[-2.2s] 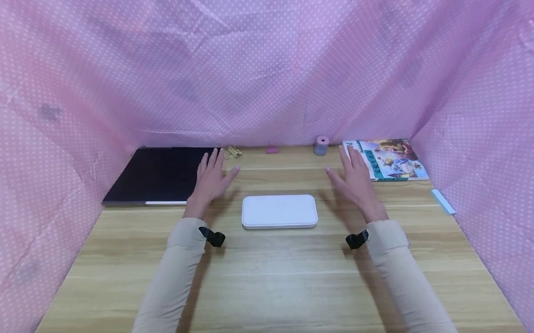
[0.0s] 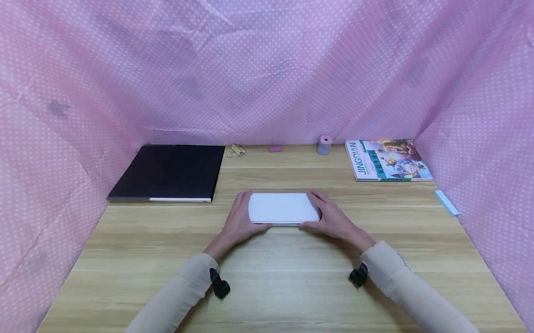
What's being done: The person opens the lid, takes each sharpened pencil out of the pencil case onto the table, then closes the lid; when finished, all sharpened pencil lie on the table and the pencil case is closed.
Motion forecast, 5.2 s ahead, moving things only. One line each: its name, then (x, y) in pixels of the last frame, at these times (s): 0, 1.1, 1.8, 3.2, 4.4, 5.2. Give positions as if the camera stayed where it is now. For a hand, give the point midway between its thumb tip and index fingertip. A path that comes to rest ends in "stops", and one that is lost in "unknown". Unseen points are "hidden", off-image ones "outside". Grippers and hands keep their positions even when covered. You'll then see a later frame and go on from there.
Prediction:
white pencil case with hinged lid: (284, 209) (283, 209) (281, 201) (281, 196) stops
black pencil with pink eraser: hidden hidden hidden hidden (285, 195) (333, 192)
right hand: (302, 208) (306, 205) (314, 181) (297, 196) (294, 201) (348, 196)

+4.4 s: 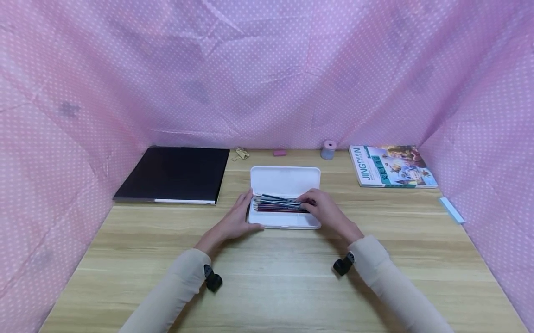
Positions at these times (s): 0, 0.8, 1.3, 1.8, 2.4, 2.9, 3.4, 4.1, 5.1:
black pencil with pink eraser: (290, 199) (337, 198) (357, 197) (351, 200) (358, 202) stops
green striped pencil: hidden (285, 205) (285, 205) (285, 205) (285, 205) (285, 205) (286, 205) (315, 198) (355, 210)
right hand: (298, 204) (352, 200) (367, 199) (362, 199) (348, 196) (308, 205) (298, 208) (332, 203) (372, 213)

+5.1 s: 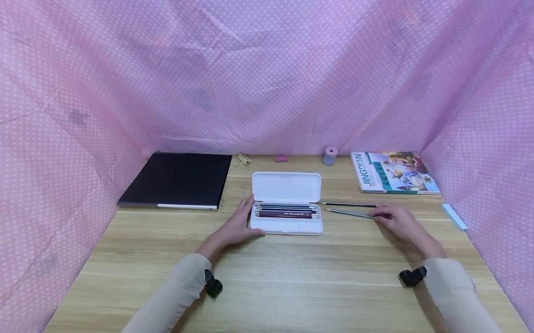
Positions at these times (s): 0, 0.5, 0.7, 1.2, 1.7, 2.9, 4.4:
dark blue striped pencil: hidden hidden hidden hidden hidden (305, 205) (359, 222)
right hand: (374, 218) (371, 214) (369, 212) (325, 208) (297, 214) (321, 210) (378, 223)

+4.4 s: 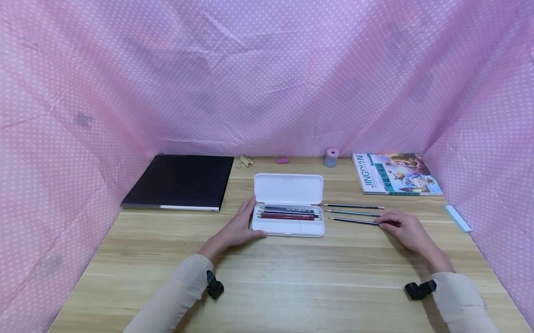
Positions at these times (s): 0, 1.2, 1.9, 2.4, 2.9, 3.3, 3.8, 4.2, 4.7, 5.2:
pink striped pencil: hidden hidden (287, 212) (285, 213) (293, 213) (333, 218) (367, 228) (369, 233) (368, 233) (357, 233)
right hand: (380, 225) (316, 211) (298, 214) (298, 217) (313, 216) (350, 221) (384, 234) (384, 235) (383, 233) (338, 216)

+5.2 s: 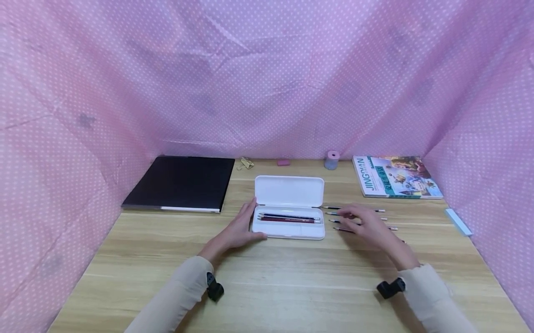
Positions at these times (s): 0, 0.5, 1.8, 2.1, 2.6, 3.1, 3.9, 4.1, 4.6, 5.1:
dark red pencil: (289, 219) (289, 219) (292, 218) (316, 217) (363, 239) (372, 246) stops
right hand: (339, 218) (304, 221) (308, 221) (330, 222) (381, 245) (391, 251) (393, 251) (388, 243) (343, 220) (304, 216)

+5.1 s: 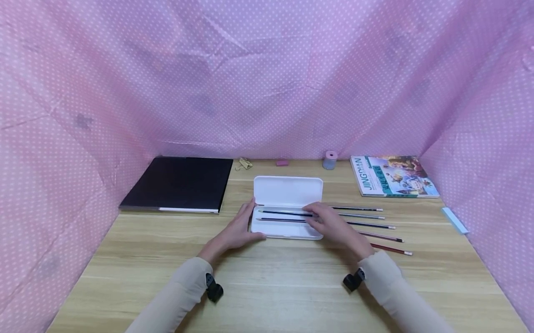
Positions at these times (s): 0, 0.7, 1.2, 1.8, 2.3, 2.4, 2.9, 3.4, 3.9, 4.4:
blue and black striped pencil: (288, 214) (288, 218) (295, 211) (341, 226) (373, 250) (376, 253) (379, 258) (381, 258) (393, 262) (393, 262)
right hand: (303, 216) (298, 219) (308, 216) (354, 229) (387, 254) (391, 258) (395, 264) (397, 264) (378, 239) (326, 227)

